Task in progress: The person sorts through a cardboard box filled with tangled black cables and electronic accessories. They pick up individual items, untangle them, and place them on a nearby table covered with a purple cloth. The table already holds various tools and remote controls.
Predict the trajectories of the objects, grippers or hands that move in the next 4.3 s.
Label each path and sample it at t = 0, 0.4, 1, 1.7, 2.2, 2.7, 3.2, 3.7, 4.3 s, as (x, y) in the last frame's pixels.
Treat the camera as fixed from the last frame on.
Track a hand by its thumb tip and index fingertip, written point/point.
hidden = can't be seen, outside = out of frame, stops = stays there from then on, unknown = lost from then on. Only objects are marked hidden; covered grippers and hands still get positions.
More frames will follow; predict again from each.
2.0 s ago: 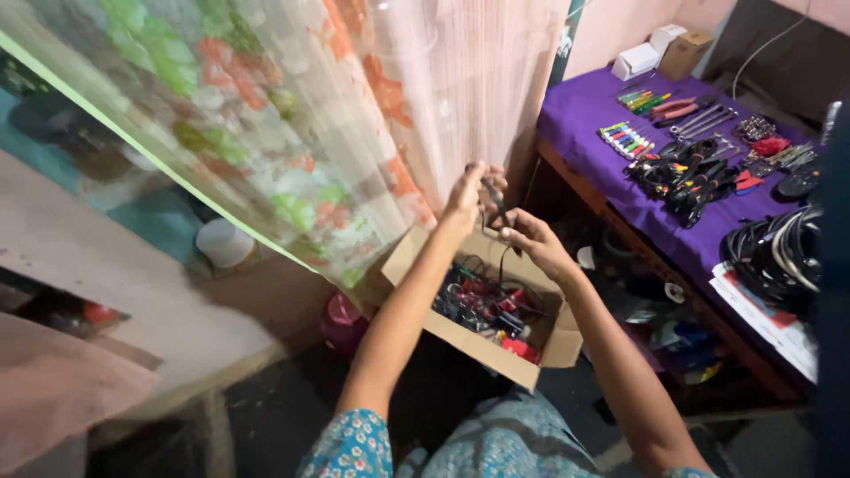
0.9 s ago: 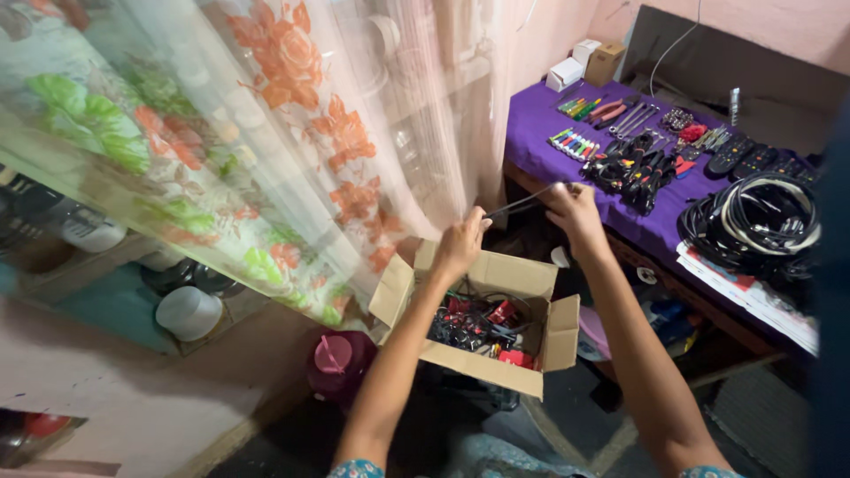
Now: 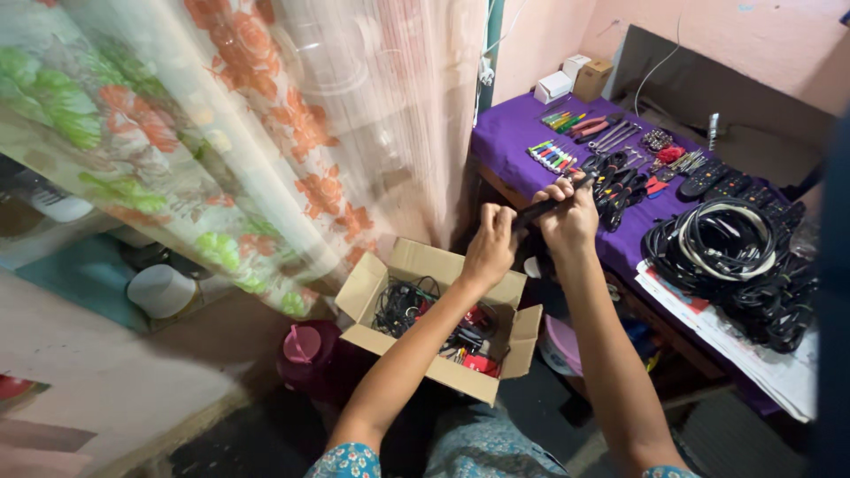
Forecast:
black cable with yellow plug: (535, 211) (546, 221) (553, 212) (542, 197) (562, 185) (551, 197) (561, 166) (639, 150) (621, 160)
left hand: (521, 229)/(512, 214) (538, 226)/(533, 223) (541, 225)/(538, 208) (553, 188)/(555, 175) (555, 200)/(520, 156) (539, 208)/(540, 180) (557, 173)/(563, 153) (642, 169)/(617, 132) (614, 163)/(604, 160)
right hand: (591, 176)/(579, 179) (603, 206)/(594, 206) (607, 195)/(601, 197) (541, 192)/(527, 190) (578, 173)/(550, 171) (606, 171)/(588, 174) (549, 192)/(567, 134) (671, 122)/(653, 120) (674, 140)/(730, 102)

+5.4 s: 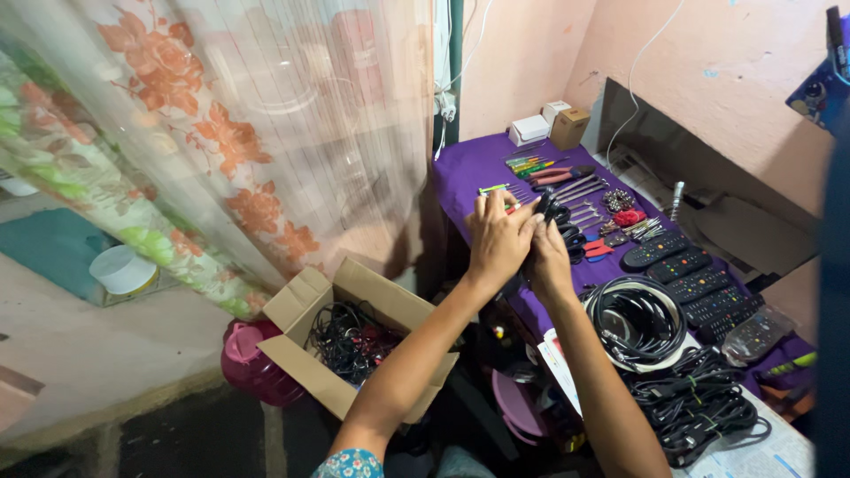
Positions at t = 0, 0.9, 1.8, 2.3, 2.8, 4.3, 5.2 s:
black cable with yellow plug: (537, 219) (501, 246) (531, 228) (514, 238) (415, 261) (371, 321) (324, 338)
left hand: (537, 221)/(534, 202) (491, 251)/(492, 243) (511, 243)/(510, 230) (447, 257)/(450, 260) (387, 261)/(388, 246) (362, 326)/(352, 285) (335, 332)/(333, 344)
right hand: (544, 222)/(534, 211) (495, 256)/(505, 207) (547, 204)/(540, 212) (531, 212)/(520, 217) (425, 231)/(416, 239) (394, 301)/(387, 298) (362, 390)/(362, 387)

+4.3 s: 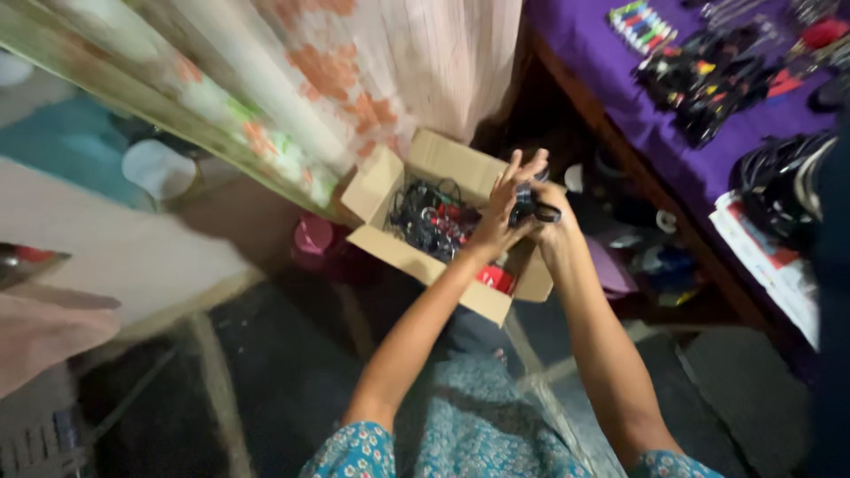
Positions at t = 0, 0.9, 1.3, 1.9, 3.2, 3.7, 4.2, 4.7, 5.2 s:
black cable with yellow plug: (527, 204) (428, 217) (419, 227) (436, 210) (538, 159) (608, 150) (753, 122) (780, 111) (780, 129)
small green rubber band: hidden hidden hidden (458, 213) (567, 162) (646, 151) (797, 114) (822, 113) (818, 156)
left hand: (548, 218)/(540, 167) (441, 210)/(439, 222) (434, 222)/(429, 226) (447, 209)/(443, 203) (553, 158)/(554, 153) (636, 148)/(628, 152) (802, 136)/(781, 111) (818, 113)/(797, 101) (811, 136)/(803, 112)
right hand: (531, 174)/(521, 170) (467, 264)/(465, 260) (463, 265)/(464, 269) (462, 213)/(458, 212) (578, 161)/(581, 142) (658, 161)/(660, 150) (817, 120)/(816, 109) (826, 124)/(831, 104) outside/(804, 94)

